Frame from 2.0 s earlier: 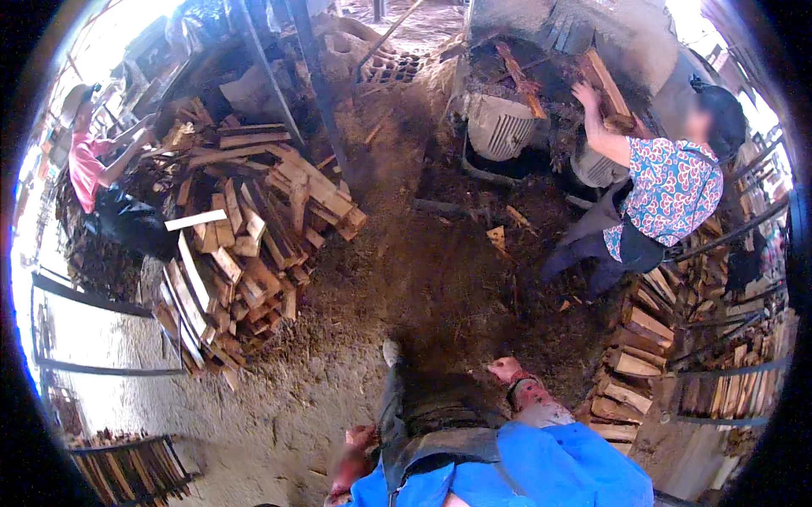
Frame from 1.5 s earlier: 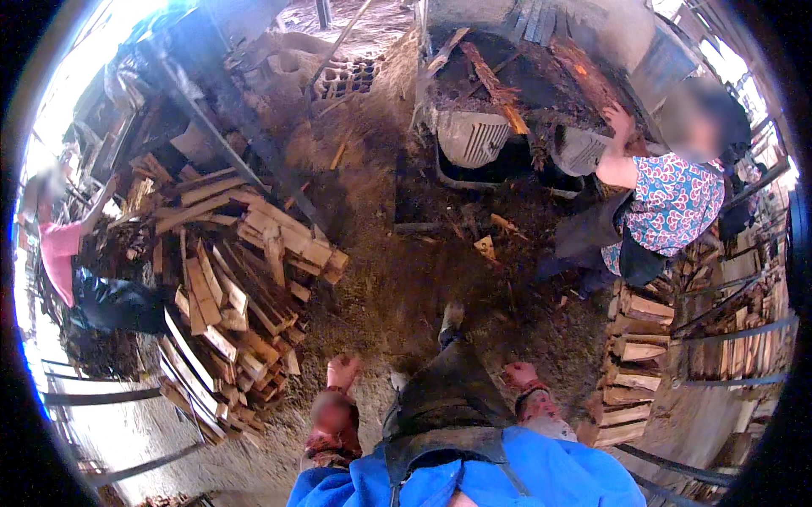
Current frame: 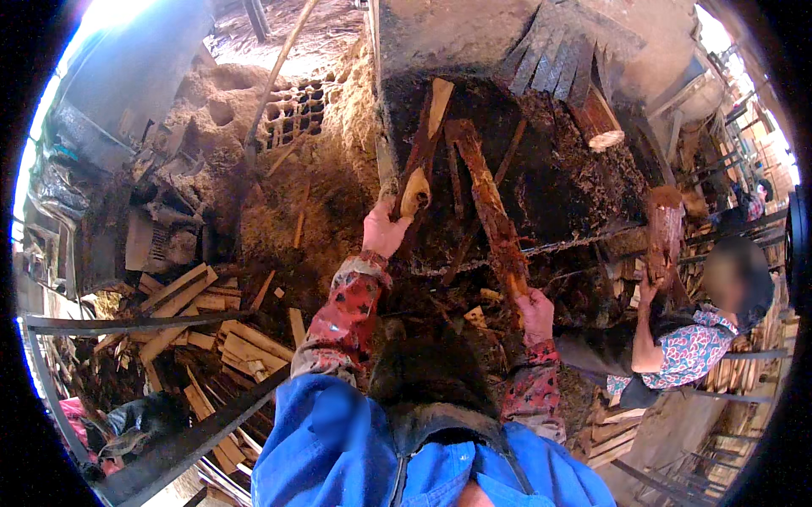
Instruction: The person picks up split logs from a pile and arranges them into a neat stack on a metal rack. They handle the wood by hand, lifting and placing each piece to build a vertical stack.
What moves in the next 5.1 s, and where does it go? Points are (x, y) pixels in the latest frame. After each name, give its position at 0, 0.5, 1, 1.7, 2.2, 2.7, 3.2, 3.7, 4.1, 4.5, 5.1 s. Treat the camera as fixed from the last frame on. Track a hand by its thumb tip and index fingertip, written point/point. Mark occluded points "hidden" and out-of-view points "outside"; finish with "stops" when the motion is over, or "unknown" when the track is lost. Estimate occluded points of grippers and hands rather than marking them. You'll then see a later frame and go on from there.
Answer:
narrow orange-brown bark slab: (491, 209) (490, 189) (483, 196) (484, 199) (483, 220) (468, 213) (466, 198) (459, 176) (474, 169) (461, 163) (466, 165)
dark reddish bark slab: (422, 152) (468, 201) (508, 159) (508, 159) (508, 159) (508, 159) (508, 151) (503, 175) (498, 170) (480, 183) (481, 173)
pale sawn wood slab: hidden hidden hidden hidden hidden hidden (626, 169) (626, 169) (626, 169) (611, 166) (583, 231)
left hand: (409, 218)/(393, 204) (464, 271)/(452, 251) (450, 260)/(429, 238) (482, 268)/(461, 241) (475, 249)/(467, 243) (483, 230)/(482, 229) (479, 230)/(477, 220) (480, 209)/(470, 204) (493, 207)/(474, 197) (472, 205)/(464, 193) (481, 214)/(463, 198)
right hand: (518, 293)/(518, 290) (496, 257)/(495, 254) (487, 272)/(490, 264) (486, 270)/(484, 263) (488, 303)/(484, 292) (494, 293)/(492, 287) (514, 235)/(530, 201) (486, 274)/(499, 239) (482, 268)/(491, 237) (609, 226)/(630, 217) (561, 294)/(575, 279)

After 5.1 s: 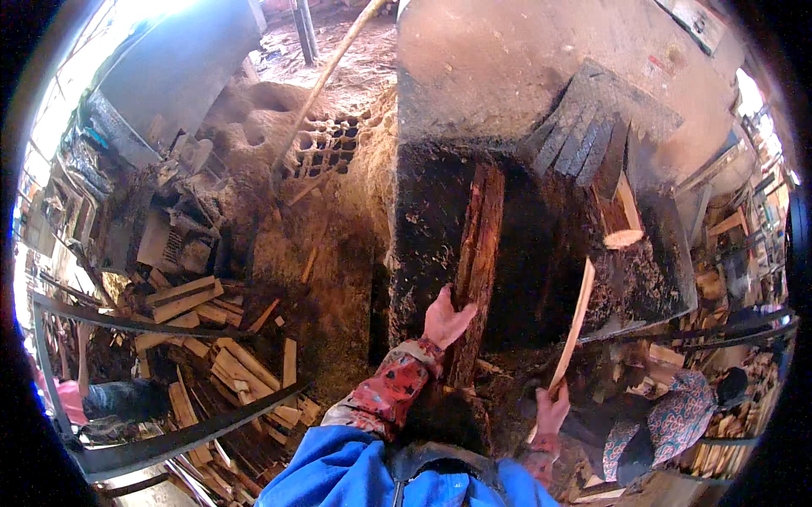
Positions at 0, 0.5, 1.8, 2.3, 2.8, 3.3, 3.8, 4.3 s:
pale sawn wood slab: (571, 342) (497, 271) (497, 277) (510, 287) (503, 288) (489, 294) (486, 293) hidden
tapered pale slab with bark: hidden hidden hidden (623, 267) (618, 270) (609, 307) (546, 320) (484, 272)
right hand: (540, 391)/(558, 378) (493, 322)/(512, 309) (482, 332)/(494, 313) (483, 334)/(497, 313) (620, 323)/(637, 319) (580, 346)/(589, 340) (532, 381)/(540, 379) (470, 349)/(493, 328)

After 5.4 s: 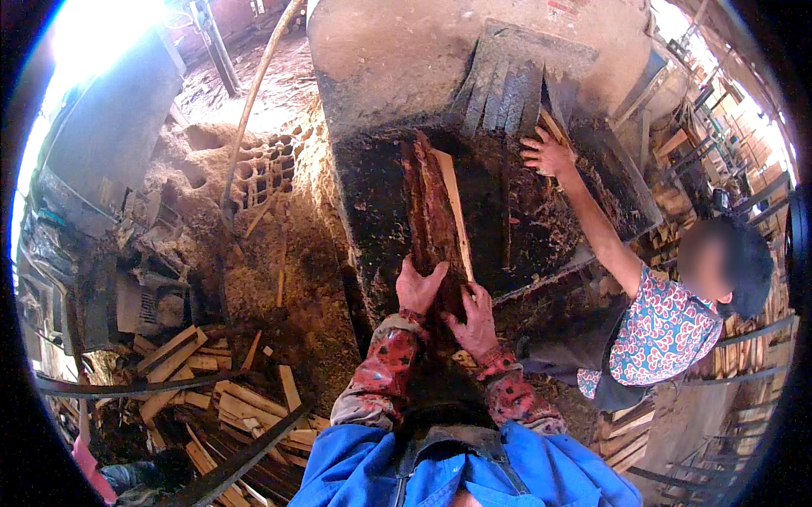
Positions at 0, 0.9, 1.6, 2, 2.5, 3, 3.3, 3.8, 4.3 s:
tapered pale slab with bark: (444, 234) (446, 225) (449, 223) (454, 221) (455, 226) (454, 227) (453, 226) (446, 228) (439, 232)

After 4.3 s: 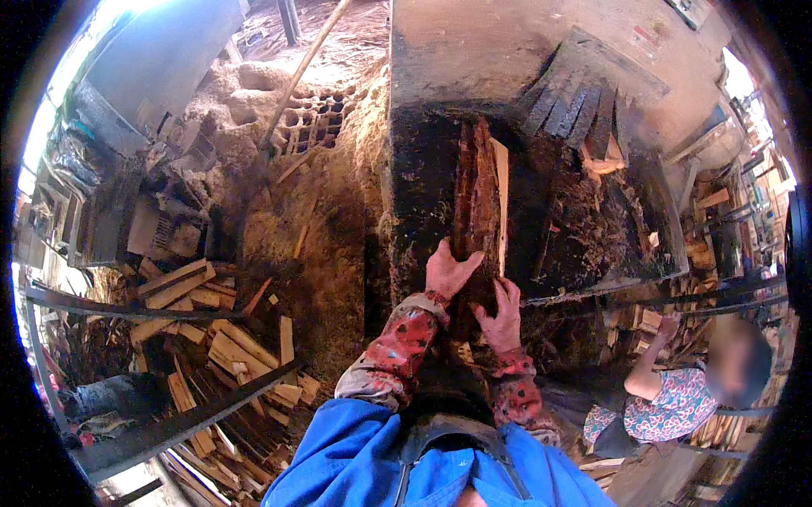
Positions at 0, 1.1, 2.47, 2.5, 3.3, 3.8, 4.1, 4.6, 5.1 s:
long pale wood slab: hidden hidden (613, 208) (613, 208) (603, 213) (609, 225) (594, 240) (531, 230) (513, 223)
right hand: (479, 308)/(495, 282) (482, 308)/(501, 282) (598, 267)/(613, 259) (605, 264)/(619, 256) (605, 278)/(618, 265) (609, 285)/(624, 277) (570, 302)/(585, 295) (518, 316)/(534, 303) (499, 307)/(517, 292)

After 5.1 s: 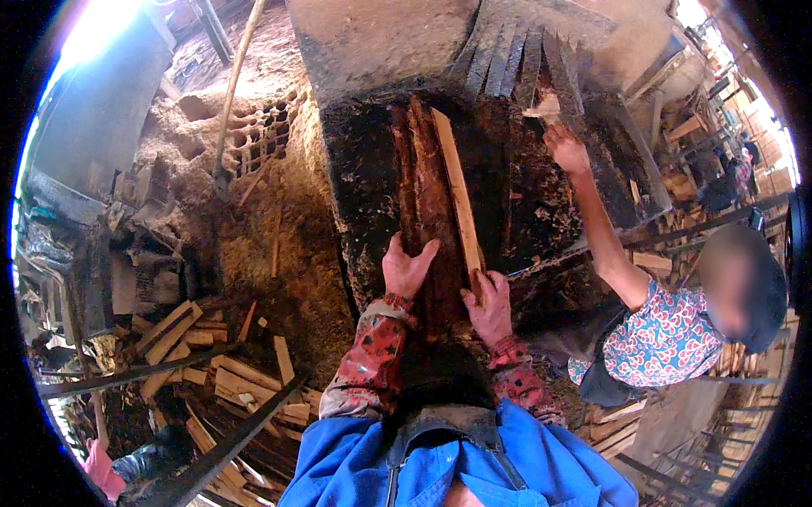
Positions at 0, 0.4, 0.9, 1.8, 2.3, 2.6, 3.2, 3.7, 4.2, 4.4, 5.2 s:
tapered pale slab with bark: (436, 218) (435, 218) (437, 218) (436, 216) (440, 251) (441, 254) hidden hidden hidden hidden hidden
long pale wood slab: (461, 203) (462, 209) (462, 210) (465, 215) (472, 241) (472, 243) (465, 210) (469, 221) stops
wide bark slab with knot: hidden hidden hidden (530, 175) (530, 175) (453, 180) (436, 220) stops
thin dark wood strip: (507, 203) (507, 203) (507, 203) hidden hidden hidden hidden hidden (488, 191) (451, 193) hidden
curved pale wood slab: hidden hidden hidden hidden (593, 190) (593, 190) (593, 190) (593, 190) (593, 190) (593, 190) (572, 204)
left hand: (432, 242)/(415, 233) (433, 244)/(418, 233) (435, 247)/(421, 232) (432, 238)/(413, 230) (431, 241)/(417, 232) (429, 240)/(415, 232) (417, 231)/(407, 228) (433, 240)/(419, 231) (427, 238)/(412, 233) stops
right hand: (464, 292)/(479, 273) (471, 296)/(480, 276) (472, 299)/(481, 278) (487, 286)/(496, 264) (528, 247)/(539, 230) (488, 269)/(510, 232) (447, 298)/(472, 260) (499, 238)/(516, 219) (489, 276)/(495, 257) (475, 285)/(478, 266) (562, 291)/(571, 270)

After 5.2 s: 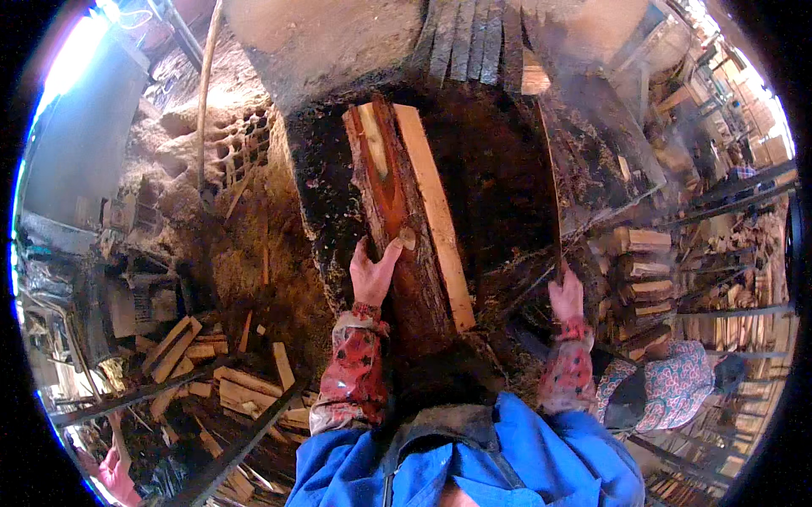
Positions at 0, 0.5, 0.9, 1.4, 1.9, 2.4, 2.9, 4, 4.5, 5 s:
curved pale wood slab: (553, 190) (467, 186) (420, 190) (429, 186) (423, 189) (424, 188) (421, 193) (437, 196) (439, 204) (425, 205)
right hand: (553, 282)/(562, 259) (492, 295)/(498, 275) (447, 285)/(458, 256) (448, 285)/(458, 256) (446, 285)/(459, 256) (446, 287)/(458, 254) (446, 287)/(460, 258) (494, 269)/(501, 246) (526, 236)/(539, 215) (497, 256)/(529, 223)

